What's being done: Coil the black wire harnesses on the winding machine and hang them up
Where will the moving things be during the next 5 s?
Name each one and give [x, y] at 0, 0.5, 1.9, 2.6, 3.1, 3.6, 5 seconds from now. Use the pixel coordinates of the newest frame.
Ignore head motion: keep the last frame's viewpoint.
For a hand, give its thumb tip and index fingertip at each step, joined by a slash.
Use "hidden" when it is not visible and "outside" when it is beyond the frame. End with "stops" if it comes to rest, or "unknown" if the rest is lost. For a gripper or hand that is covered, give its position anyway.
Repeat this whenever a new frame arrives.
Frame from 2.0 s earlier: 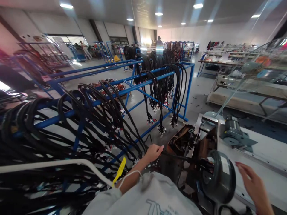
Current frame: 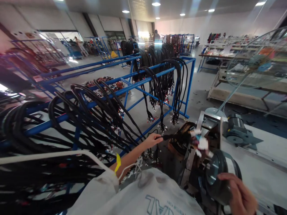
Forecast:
black wire harness: [170, 137] [142, 90] hidden hidden hidden hidden hidden
black wire harness: hidden hidden [130, 90] [140, 120] [124, 119] [178, 148] [188, 159]
left hand: [165, 139]/[158, 144] [123, 76]/[134, 76] [106, 124]/[114, 129] [123, 98]/[128, 106] [118, 97]/[123, 100] unknown
right hand: [228, 179]/[221, 177] [157, 126]/[160, 130] [130, 99]/[127, 90] [155, 162]/[157, 161] [160, 162]/[158, 158] [180, 154]/[172, 141] [208, 172]/[206, 170]

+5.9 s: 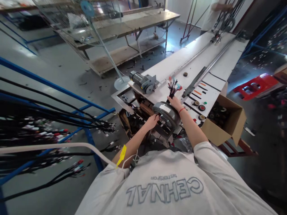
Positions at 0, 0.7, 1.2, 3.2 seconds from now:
black wire harness: [161, 115] [155, 118] hidden hidden
left hand: [159, 115]/[159, 119] [152, 119]/[153, 123] unknown
right hand: [168, 97]/[169, 99] [162, 123]/[162, 124] [151, 116]/[152, 114] [181, 119]/[181, 119]

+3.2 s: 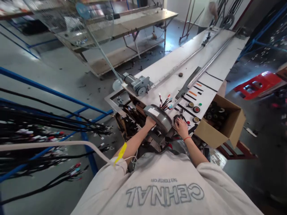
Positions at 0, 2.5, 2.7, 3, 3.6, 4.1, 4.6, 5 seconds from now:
black wire harness: hidden [145, 134] [144, 128] [148, 127] [153, 127] [149, 130] [147, 133] [145, 132]
right hand: [174, 122]/[174, 122] [194, 106]/[196, 104] [192, 105]/[195, 101] unknown

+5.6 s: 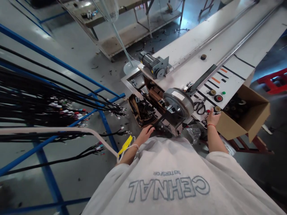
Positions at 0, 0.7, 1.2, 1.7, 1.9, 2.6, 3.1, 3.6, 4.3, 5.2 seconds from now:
black wire harness: [159, 121] [164, 120] [174, 114] [164, 119] [162, 119] [166, 116] [164, 119] [167, 115] stops
left hand: [155, 128]/[155, 131] [160, 127]/[159, 125] [179, 117]/[173, 117] [159, 126]/[158, 131] [157, 127]/[157, 131] [162, 122]/[162, 126] [158, 126]/[156, 131] [162, 120]/[161, 125] [158, 123]/[158, 126] [150, 133]/[149, 135]

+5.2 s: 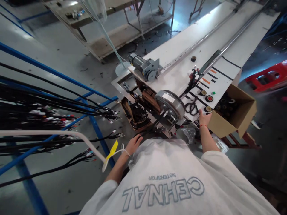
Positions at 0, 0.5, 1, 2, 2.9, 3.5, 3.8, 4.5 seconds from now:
black wire harness: [161, 118] [164, 115] [166, 111] [183, 95] [188, 92] [181, 92] [180, 93] [178, 93]
black scissors: [192, 107] [192, 107] [192, 107] [192, 107] [192, 107] [190, 108] [180, 133] [196, 131]
left hand: [143, 137]/[143, 139] [150, 127]/[150, 130] [159, 119]/[158, 122] [150, 127]/[150, 130] [163, 111]/[162, 116] [158, 106]/[155, 107] [158, 107]/[155, 104] [167, 120]/[164, 122]
right hand: [200, 110]/[210, 112] [200, 110]/[210, 112] [200, 110]/[210, 112] [200, 110]/[210, 114] [164, 87]/[166, 96] [188, 112]/[191, 112] [182, 125]/[172, 133] [199, 120]/[194, 133]

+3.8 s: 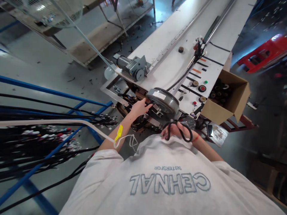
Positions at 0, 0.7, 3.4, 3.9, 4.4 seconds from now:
black scissors: [176, 128] [193, 121] [183, 99] stops
black tape roll: hidden hidden [222, 99] [182, 91] [169, 82]
left hand: [151, 105]/[149, 103] [163, 117]/[161, 119] unknown
right hand: [176, 121]/[168, 130] [193, 113]/[190, 126] [221, 98]/[221, 99] [182, 94]/[179, 93] [169, 83]/[170, 85]

